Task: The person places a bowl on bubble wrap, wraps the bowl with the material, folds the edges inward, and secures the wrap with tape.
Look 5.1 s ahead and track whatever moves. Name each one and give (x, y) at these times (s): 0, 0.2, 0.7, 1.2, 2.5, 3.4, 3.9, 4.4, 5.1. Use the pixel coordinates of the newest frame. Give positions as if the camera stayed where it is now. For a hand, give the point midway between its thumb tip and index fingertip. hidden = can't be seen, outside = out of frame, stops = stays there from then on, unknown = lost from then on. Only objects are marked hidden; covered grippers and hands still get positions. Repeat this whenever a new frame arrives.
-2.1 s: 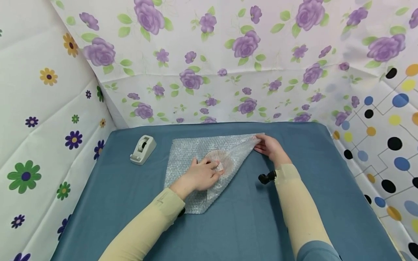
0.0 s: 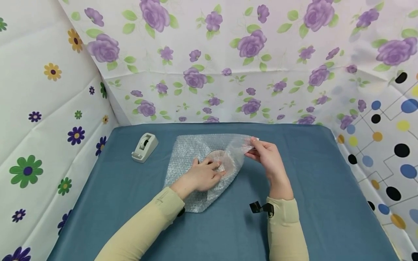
left hand: (221, 171) (221, 171) (221, 172) (216, 175) (215, 181) (211, 178) (210, 176) stops
right hand: (245, 141) (239, 142) (234, 146) (236, 146) (229, 149) (222, 156) (222, 165) (214, 166) (215, 173)

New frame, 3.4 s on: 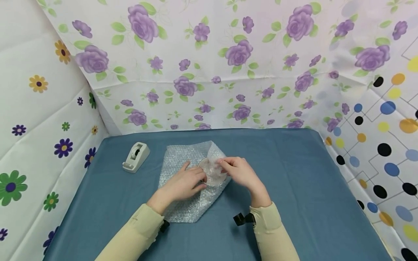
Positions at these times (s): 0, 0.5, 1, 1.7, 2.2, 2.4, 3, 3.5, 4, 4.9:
left hand: (204, 184) (203, 183) (201, 182) (201, 183) (201, 183) (201, 183) (197, 177) (175, 159) (162, 150) (171, 147)
right hand: (214, 162) (215, 171) (207, 172) (208, 179) (207, 174) (207, 175) (206, 178) (206, 181) (204, 177) (204, 177)

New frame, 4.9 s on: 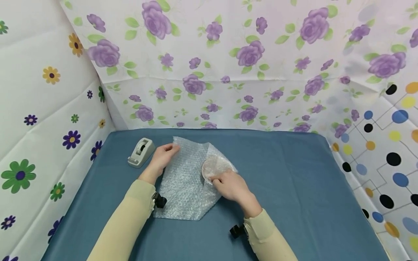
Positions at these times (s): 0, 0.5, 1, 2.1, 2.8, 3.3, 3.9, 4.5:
clear bubble wrap sheet: (195, 178) (195, 177) (195, 177) (202, 182) (203, 183) (203, 183) (204, 182) (207, 183)
left hand: (177, 145) (180, 144) (183, 141) (203, 151) (209, 153) (210, 154) (209, 155) (212, 158)
right hand: (209, 177) (210, 177) (209, 177) (209, 177) (210, 176) (210, 176) (211, 173) (226, 161)

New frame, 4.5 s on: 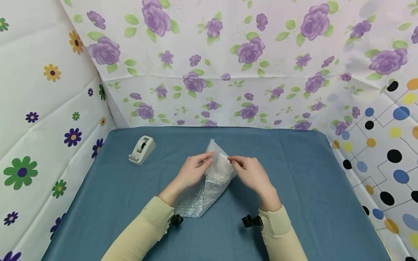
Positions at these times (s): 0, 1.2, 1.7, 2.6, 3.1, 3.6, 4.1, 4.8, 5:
clear bubble wrap sheet: (208, 181) (207, 180) (207, 180) (208, 179) (205, 182) (201, 183) stops
left hand: (212, 155) (216, 171) (216, 178) (216, 181) (195, 166) (174, 181) (168, 188) stops
right hand: (227, 159) (225, 158) (220, 168) (216, 172) (215, 174) (215, 174) (217, 180) stops

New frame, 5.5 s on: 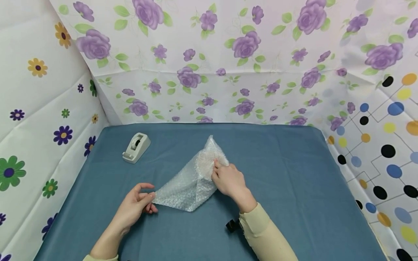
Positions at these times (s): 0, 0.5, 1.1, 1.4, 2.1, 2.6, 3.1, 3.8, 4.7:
clear bubble wrap sheet: (195, 180) (197, 178) (200, 174) (203, 171) (208, 167) (210, 165) stops
left hand: (155, 188) (155, 186) (158, 179) (166, 175) (184, 167) (197, 162) (205, 164) (205, 163) (209, 164)
right hand: (212, 177) (211, 175) (213, 177) (213, 177) (213, 177) (210, 168) (210, 168) (211, 170) (214, 165)

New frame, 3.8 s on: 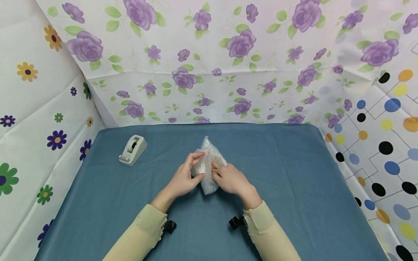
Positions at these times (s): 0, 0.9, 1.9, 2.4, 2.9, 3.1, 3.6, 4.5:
left hand: (203, 164) (206, 165) (209, 173) (210, 174) (209, 175) (209, 176) (208, 176) (210, 169)
right hand: (208, 171) (211, 165) (212, 167) (212, 171) (211, 165) (210, 164) (210, 162) (211, 161)

